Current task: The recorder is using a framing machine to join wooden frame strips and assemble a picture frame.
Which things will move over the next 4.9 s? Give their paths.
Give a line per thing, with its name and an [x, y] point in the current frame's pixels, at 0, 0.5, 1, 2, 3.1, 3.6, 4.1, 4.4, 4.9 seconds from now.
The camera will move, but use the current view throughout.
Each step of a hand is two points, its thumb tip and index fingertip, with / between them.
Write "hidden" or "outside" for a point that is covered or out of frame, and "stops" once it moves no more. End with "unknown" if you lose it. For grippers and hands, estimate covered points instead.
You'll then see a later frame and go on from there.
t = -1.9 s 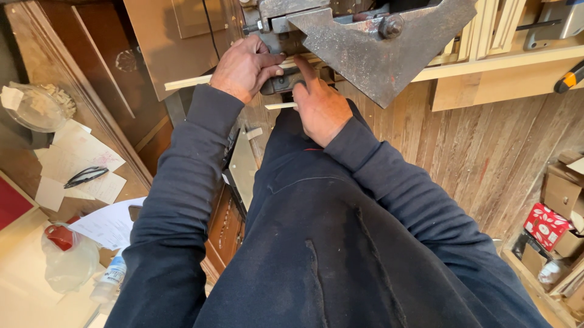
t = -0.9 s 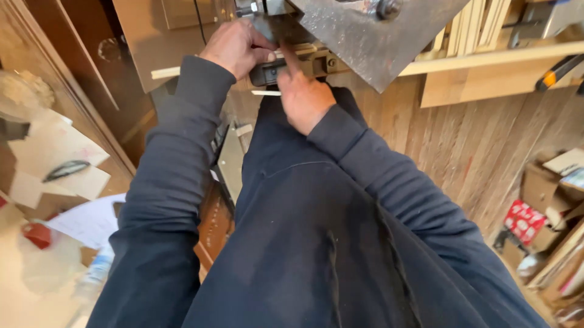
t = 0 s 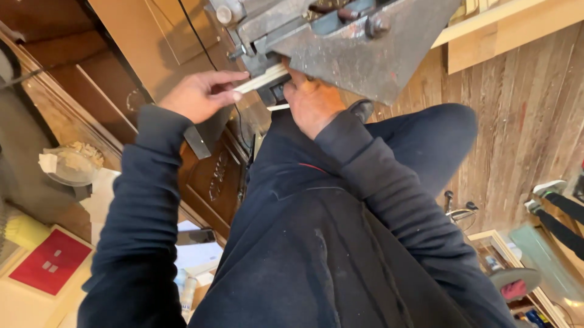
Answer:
long pale wooden frame strip: [270, 77] [259, 83] [259, 83] [261, 84] [261, 84] [261, 83] [185, 128] [220, 139] [275, 183]
short thin wooden piece: [280, 107] [278, 110] [277, 110] [281, 111] [281, 111] [281, 109] [277, 110] [280, 114] [324, 184]
left hand: [239, 98]/[245, 74] [217, 112]/[227, 90] [216, 111]/[226, 92] [217, 111]/[226, 94] [215, 109]/[225, 92] [219, 112]/[230, 92] [182, 166]/[193, 149] [225, 177]/[238, 161] [266, 198]/[244, 187]
right hand: [288, 88]/[287, 60] [293, 102]/[290, 99] [290, 100]/[291, 96] [295, 105]/[290, 98] [298, 105]/[294, 97] [294, 97]/[297, 94] [293, 102]/[292, 96] [297, 107]/[293, 99] [336, 188]/[339, 178]

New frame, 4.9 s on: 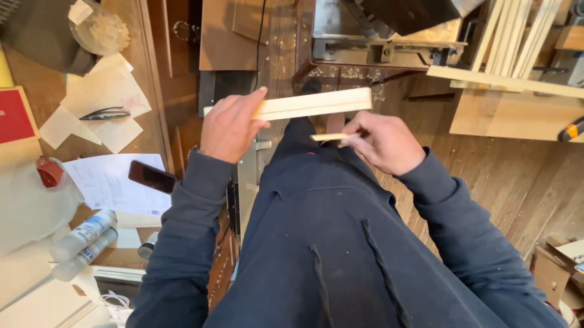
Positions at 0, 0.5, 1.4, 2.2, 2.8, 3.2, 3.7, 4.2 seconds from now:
long pale wooden frame strip: [290, 107] [365, 153] [376, 165] [362, 168] [360, 159] [376, 144] [431, 109] [478, 41]
short thin wooden piece: [334, 137] [362, 147] hidden hidden hidden hidden hidden hidden
left hand: [269, 123]/[261, 87] [335, 162]/[351, 132] [378, 177]/[393, 158] [389, 188]/[401, 172] [350, 174]/[360, 158] [352, 149]/[364, 135] [409, 108]/[412, 100] [462, 42]/[457, 38]
right hand: [344, 146]/[352, 137] [376, 146]/[378, 140] [387, 178]/[395, 157] [399, 181]/[406, 167] [381, 180]/[398, 157] [373, 162]/[393, 136] [438, 118]/[448, 117] [470, 54]/[487, 41]

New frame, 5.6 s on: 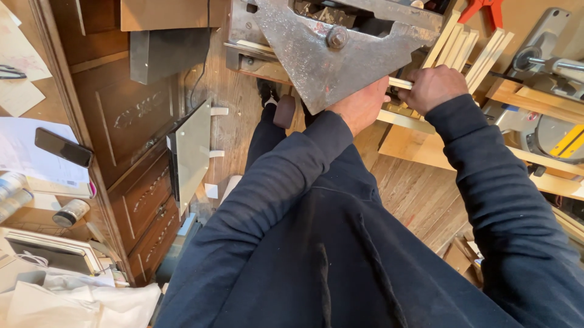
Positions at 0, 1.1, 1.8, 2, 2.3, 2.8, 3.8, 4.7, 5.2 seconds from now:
left hand: [387, 98]/[370, 76] [393, 98]/[375, 78] [380, 96]/[381, 84] [395, 99]/[381, 80] [400, 100]/[386, 68] [400, 100]/[381, 78] [401, 102]/[381, 71] [400, 101]/[383, 63] [399, 101]/[382, 63]
right hand: [400, 96]/[413, 88] [403, 90]/[418, 85] [408, 92]/[415, 79] [409, 92]/[421, 85] [410, 92]/[427, 87] stops

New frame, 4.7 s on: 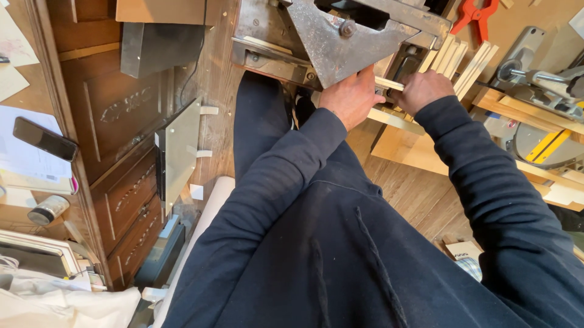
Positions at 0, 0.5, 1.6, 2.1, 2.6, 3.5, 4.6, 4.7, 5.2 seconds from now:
left hand: [385, 99]/[371, 62] [385, 100]/[369, 62] [384, 99]/[370, 77] [382, 99]/[367, 73] [380, 100]/[361, 76] [381, 100]/[360, 79] [380, 99]/[363, 74] [386, 101]/[370, 80] [385, 102]/[371, 74]

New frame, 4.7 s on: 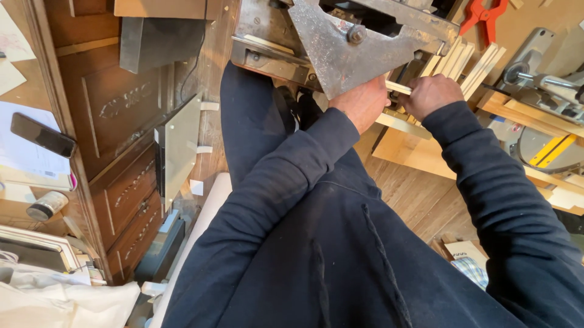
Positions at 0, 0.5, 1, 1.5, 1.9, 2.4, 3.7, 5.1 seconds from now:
left hand: [389, 103]/[373, 80] [388, 104]/[374, 74] [385, 98]/[370, 74] [378, 92]/[370, 77] [376, 88]/[372, 77] [378, 89]/[373, 77] [383, 94]/[374, 67] [373, 90]/[369, 83]

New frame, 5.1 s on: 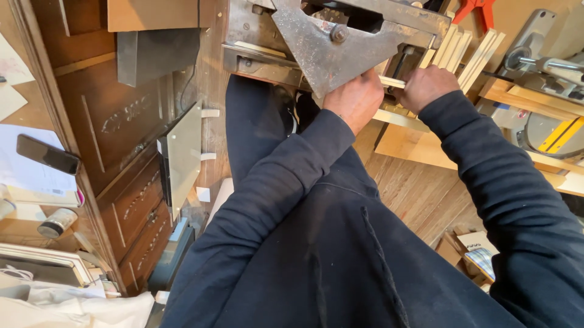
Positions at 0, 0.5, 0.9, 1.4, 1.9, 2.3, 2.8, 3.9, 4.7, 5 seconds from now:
long pale wooden frame strip: [390, 82] [391, 82] [394, 80] [392, 82] [392, 82] [398, 81] [409, 94] [249, 169] [244, 207] [244, 208]
left hand: [368, 85]/[364, 78] [368, 86]/[364, 79] [369, 87]/[365, 81] [369, 85]/[364, 80] [372, 83]/[366, 79] [370, 78]/[368, 71] [373, 90]/[378, 80] [231, 134]/[230, 118] unknown
right hand: [396, 92]/[412, 90] [397, 93]/[413, 92] [397, 94]/[412, 92] [398, 92]/[413, 90] [397, 92]/[411, 89] [403, 91]/[422, 90] [417, 100]/[429, 103] [237, 198]/[252, 210] [277, 191]/[235, 219] [275, 190]/[234, 216]

